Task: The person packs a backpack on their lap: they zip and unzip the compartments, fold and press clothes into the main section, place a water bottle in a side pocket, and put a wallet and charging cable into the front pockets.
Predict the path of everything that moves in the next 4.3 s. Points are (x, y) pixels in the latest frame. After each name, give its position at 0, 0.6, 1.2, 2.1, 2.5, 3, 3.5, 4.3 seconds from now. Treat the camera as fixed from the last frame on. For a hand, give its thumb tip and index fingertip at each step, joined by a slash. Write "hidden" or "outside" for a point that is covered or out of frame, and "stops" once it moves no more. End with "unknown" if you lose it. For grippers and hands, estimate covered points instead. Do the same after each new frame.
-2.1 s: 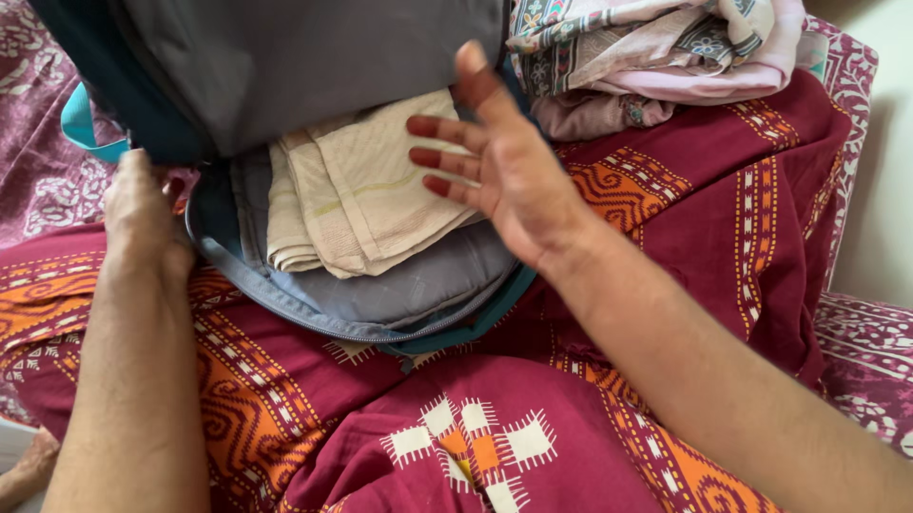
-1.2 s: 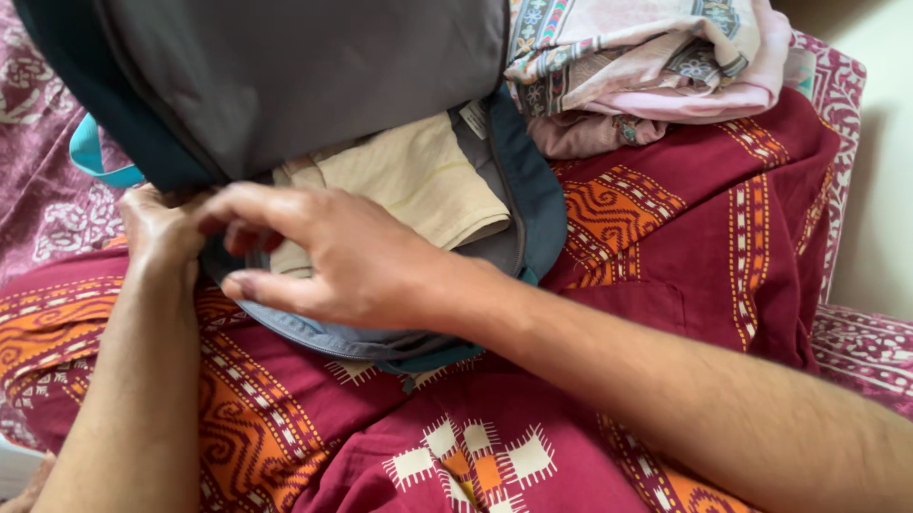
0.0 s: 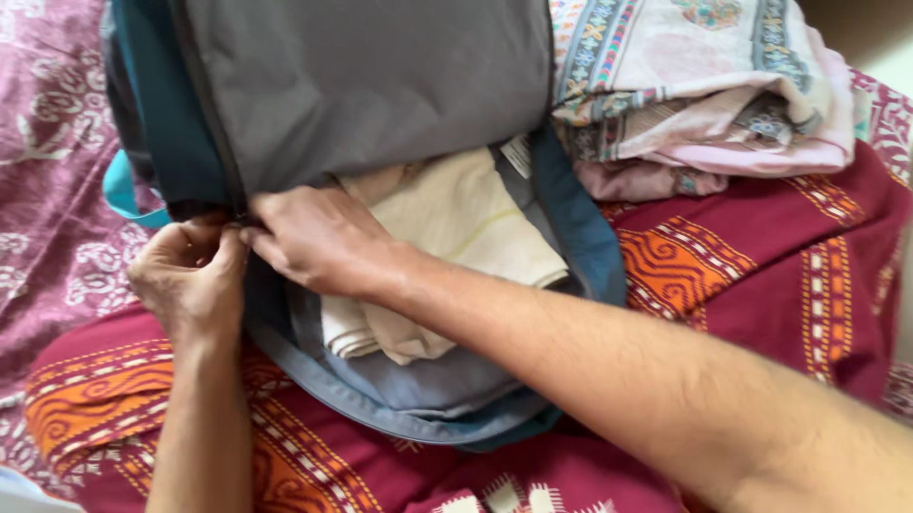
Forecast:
teal and grey backpack: (378, 178) (385, 175) (379, 177) (354, 183) (364, 170) (362, 173) (413, 197) (439, 206)
left hand: (232, 218)/(226, 235) (263, 228)/(245, 231) (227, 217)/(238, 200) (204, 218)/(193, 211) (189, 213)/(183, 222) (186, 212)/(183, 221) (217, 322)/(200, 321) (420, 380)/(407, 332)
right hand: (242, 230)/(269, 223) (250, 208)/(293, 229) (256, 221)/(267, 218) (246, 365)/(264, 326) (467, 453)/(468, 435) (538, 449)/(551, 437) (465, 325)/(473, 314) (484, 309)/(488, 307)

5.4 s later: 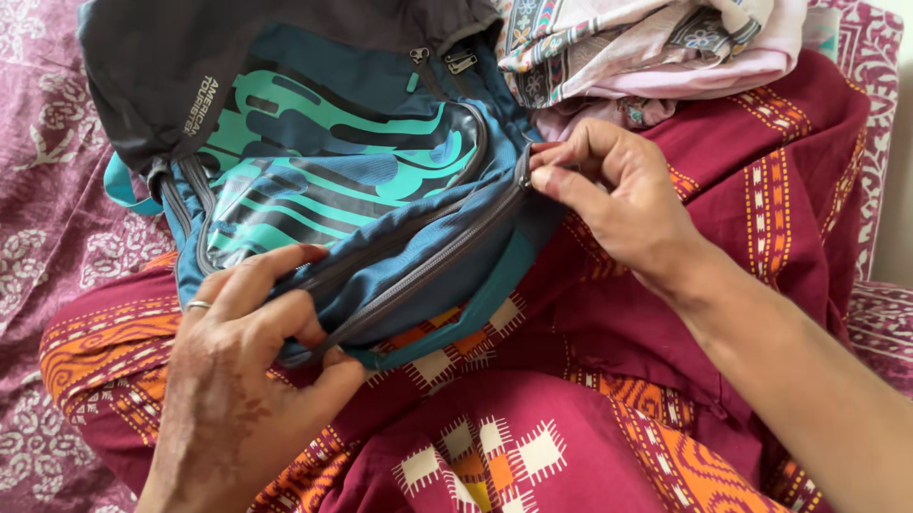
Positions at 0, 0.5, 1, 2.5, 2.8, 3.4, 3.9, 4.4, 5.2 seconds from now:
teal and grey backpack: (321, 143) (308, 152) (315, 155) (331, 164) (324, 158) (332, 155) (328, 161) (321, 167) (323, 170)
left hand: (342, 356)/(308, 343) (454, 300)/(402, 276) (513, 259)/(496, 238) (519, 283)/(506, 275) (526, 288)/(512, 275) (530, 293)/(515, 279) (527, 295)/(509, 286) (524, 292)/(499, 291) (523, 287)/(505, 273)
right hand: (540, 175)/(552, 174) (517, 193)/(527, 189) (519, 217)/(531, 215) (491, 95)/(502, 90) (481, 90)/(477, 68) (464, 95)/(478, 84) (479, 112)/(491, 103) (483, 129)/(492, 120) (444, 95)/(467, 90)

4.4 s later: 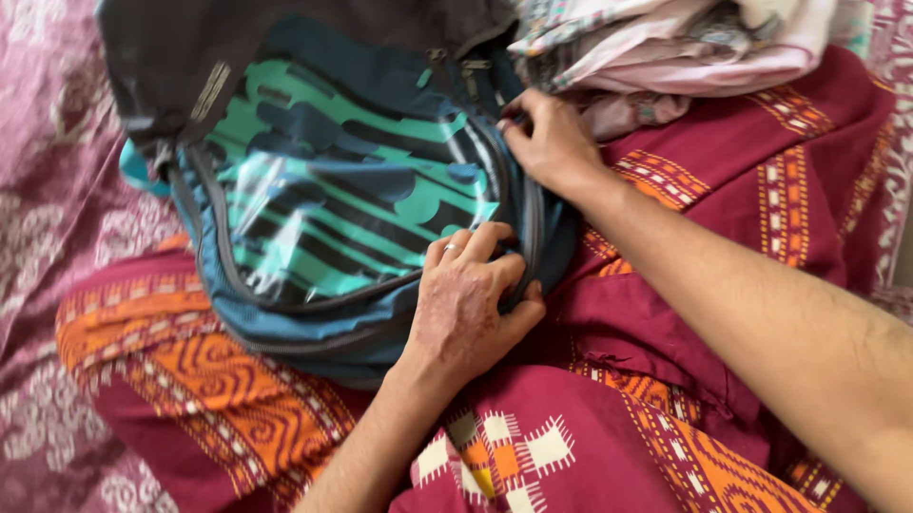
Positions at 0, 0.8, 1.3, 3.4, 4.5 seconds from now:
teal and grey backpack: (335, 157) (337, 159) (341, 161) (359, 174) (351, 138)
left hand: (536, 294)/(511, 292) (536, 289)/(517, 274) (474, 129)/(441, 130) (408, 50)/(395, 40) (444, 73)/(446, 52)
right hand: (500, 124)/(510, 115) (462, 87)/(486, 82) (475, 84)/(489, 91) (578, 195)/(572, 219) (855, 168)/(876, 171)

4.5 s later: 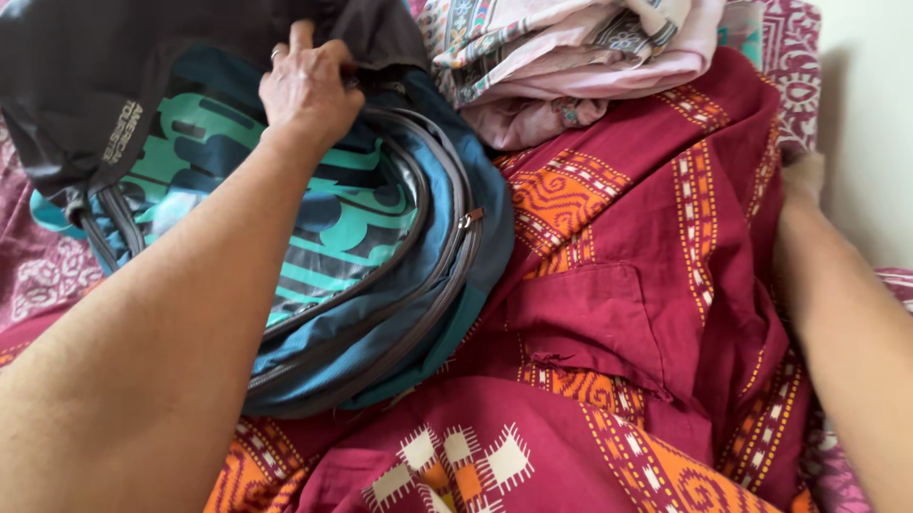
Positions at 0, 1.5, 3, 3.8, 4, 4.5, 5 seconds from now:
teal and grey backpack: (264, 171) (249, 172) (252, 184) (233, 183) (230, 186) (236, 191) (235, 203)
teal patterned water bottle: hidden (454, 137) (409, 65) (392, 85) (404, 106) stops
left hand: (352, 96)/(351, 75) (353, 122)/(352, 44) (359, 109)/(383, 41) (359, 132)/(350, 146) (356, 130)/(347, 145) (427, 204)/(397, 183) (424, 229)/(416, 209)
right hand: (750, 148)/(768, 148) (488, 200)/(526, 129) (380, 73)/(444, 47) (396, 151)/(398, 125) (417, 169)/(424, 151) (458, 215)/(466, 217) (442, 274)/(468, 230)

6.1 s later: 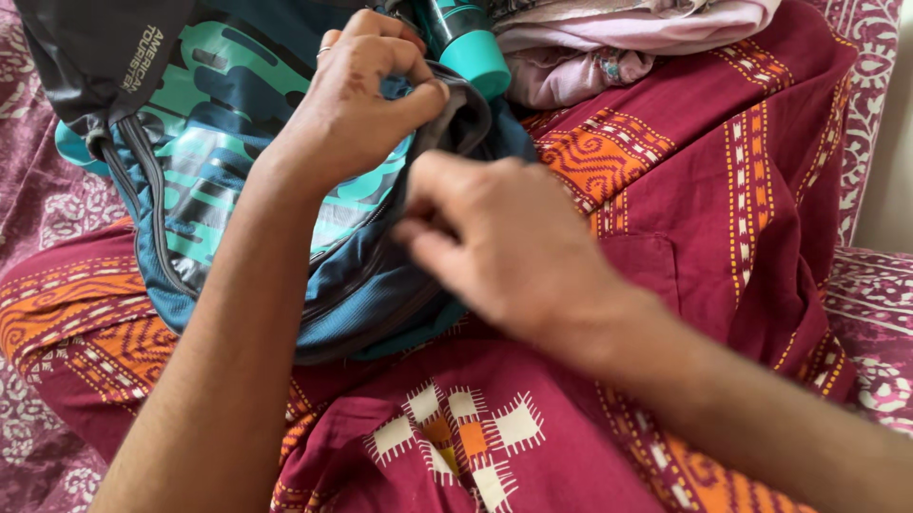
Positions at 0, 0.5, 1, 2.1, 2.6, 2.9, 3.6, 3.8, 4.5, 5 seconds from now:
teal and grey backpack: (278, 128) (279, 126) (294, 131) (289, 144) (281, 144) (284, 137) (269, 136) (264, 136) (281, 125) (268, 124)
left hand: (437, 99)/(425, 93) (426, 64)/(405, 68) outside outside/(242, 0) (374, 270)/(326, 283) (371, 268)/(343, 276) (339, 265)/(330, 270) (304, 288)/(293, 295) (133, 344)/(144, 371) (70, 283)/(72, 293)
right hand: (402, 232)/(419, 218) (367, 302)/(390, 282) (360, 277)/(362, 255) (336, 257)/(355, 211) (350, 205)/(375, 231) (368, 207)/(384, 237) (357, 217)/(377, 244) (354, 222)/(382, 249) (390, 216)/(413, 250) (393, 227)/(402, 258)

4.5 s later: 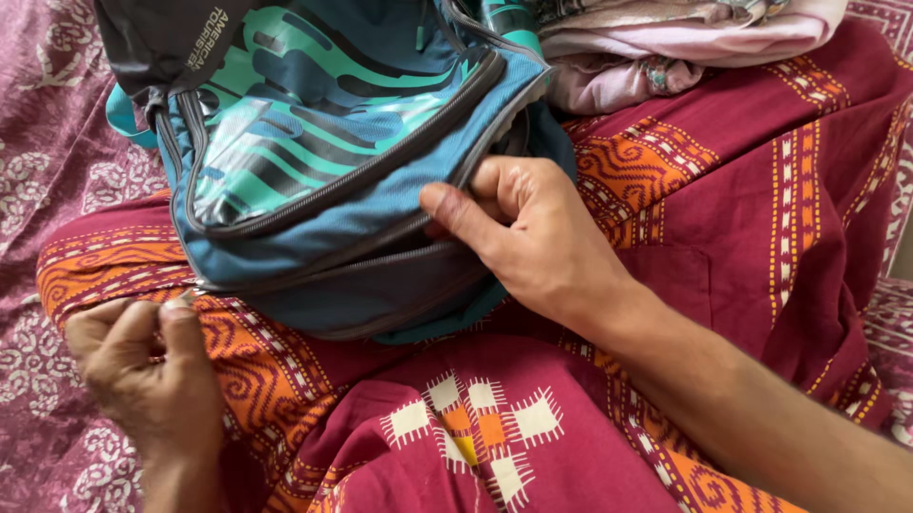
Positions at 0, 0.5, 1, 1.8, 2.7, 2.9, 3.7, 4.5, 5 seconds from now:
teal and grey backpack: (335, 114) (321, 114) (318, 119) (330, 121) (334, 123) (333, 122) (339, 134) (344, 121) (331, 118)
left hand: (177, 310)/(183, 337) (122, 251)/(122, 261) (105, 148)/(109, 172) (168, 191)/(115, 158) (184, 199)/(184, 147) (173, 173)/(169, 133) (166, 91)/(177, 133) (169, 102)/(121, 92) (189, 130)/(168, 94)
right hand: (433, 203)/(449, 238) (435, 212)/(440, 245) (456, 237)/(455, 265) (442, 246)/(427, 235) (484, 101)/(486, 62) (482, 80)/(483, 58) outside/(495, 15) (581, 34)/outside outside

